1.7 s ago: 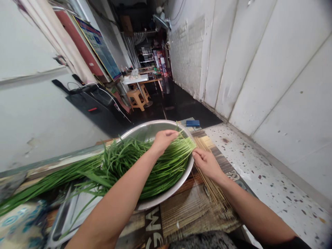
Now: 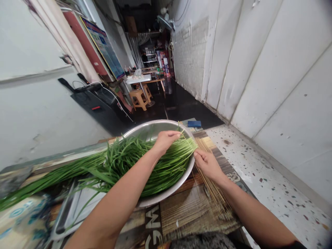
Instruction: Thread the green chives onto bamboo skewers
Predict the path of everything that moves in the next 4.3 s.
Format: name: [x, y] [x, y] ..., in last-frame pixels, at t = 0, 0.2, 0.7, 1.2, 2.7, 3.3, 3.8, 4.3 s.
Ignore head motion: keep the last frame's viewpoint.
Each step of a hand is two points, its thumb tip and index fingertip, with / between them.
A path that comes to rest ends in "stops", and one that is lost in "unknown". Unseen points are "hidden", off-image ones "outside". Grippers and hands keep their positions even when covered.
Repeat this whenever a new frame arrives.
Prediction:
left hand: [181, 135]/[181, 133] [182, 136]/[181, 133] [182, 141]/[184, 138] [175, 138]/[176, 138] [182, 135]/[182, 134] stops

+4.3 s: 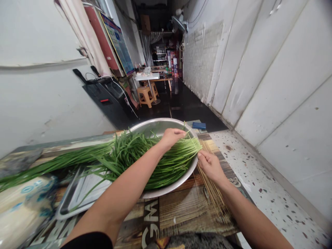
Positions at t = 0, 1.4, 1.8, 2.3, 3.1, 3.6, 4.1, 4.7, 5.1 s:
left hand: [186, 135]/[186, 133] [185, 136]/[188, 135] [181, 141]/[181, 139] [181, 134]/[182, 134] [186, 135]/[186, 134] [186, 135]/[185, 134] [186, 136]/[186, 134] [177, 134]/[181, 134] [176, 136]/[177, 138]

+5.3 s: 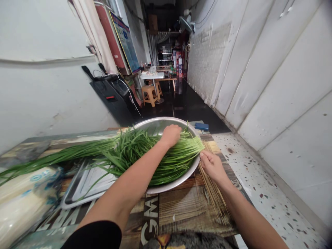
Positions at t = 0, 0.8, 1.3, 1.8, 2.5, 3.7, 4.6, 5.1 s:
left hand: [179, 134]/[180, 134] [182, 134]/[186, 132] [187, 134]/[188, 133] [188, 134]/[188, 134] [189, 134]/[189, 135] [189, 135]/[189, 135] [190, 135]/[190, 136] [189, 135]/[189, 133]

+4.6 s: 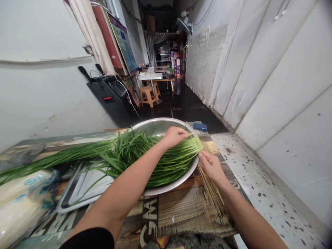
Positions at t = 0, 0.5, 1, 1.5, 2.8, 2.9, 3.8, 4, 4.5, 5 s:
single green chive stalk: hidden hidden hidden hidden hidden hidden [186, 131] [187, 133] [164, 107] hidden
left hand: [188, 136]/[188, 136] [187, 135]/[188, 133] [188, 135]/[188, 134] [188, 135]/[188, 134] [183, 142]/[182, 144] [184, 142]/[181, 145] [186, 132]/[185, 134] [187, 133]/[186, 134] [162, 108]/[164, 109] [171, 118]/[171, 120]

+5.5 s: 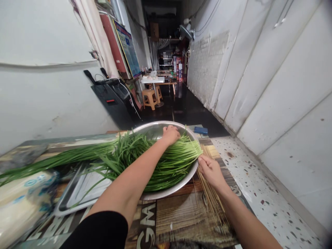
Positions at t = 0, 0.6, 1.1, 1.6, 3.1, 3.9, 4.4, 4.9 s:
left hand: [180, 137]/[180, 139] [184, 135]/[184, 137] [181, 138]/[183, 140] [184, 139]/[185, 140] [185, 139]/[187, 138] stops

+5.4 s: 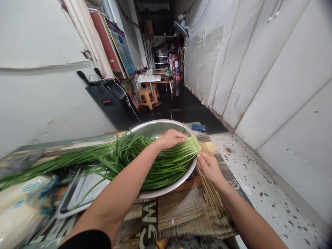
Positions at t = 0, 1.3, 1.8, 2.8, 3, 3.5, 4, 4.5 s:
left hand: [185, 140]/[188, 140] [174, 143]/[176, 141] [176, 144]/[177, 144] [182, 136]/[185, 133] [184, 133]/[185, 132] [183, 137]/[186, 136] stops

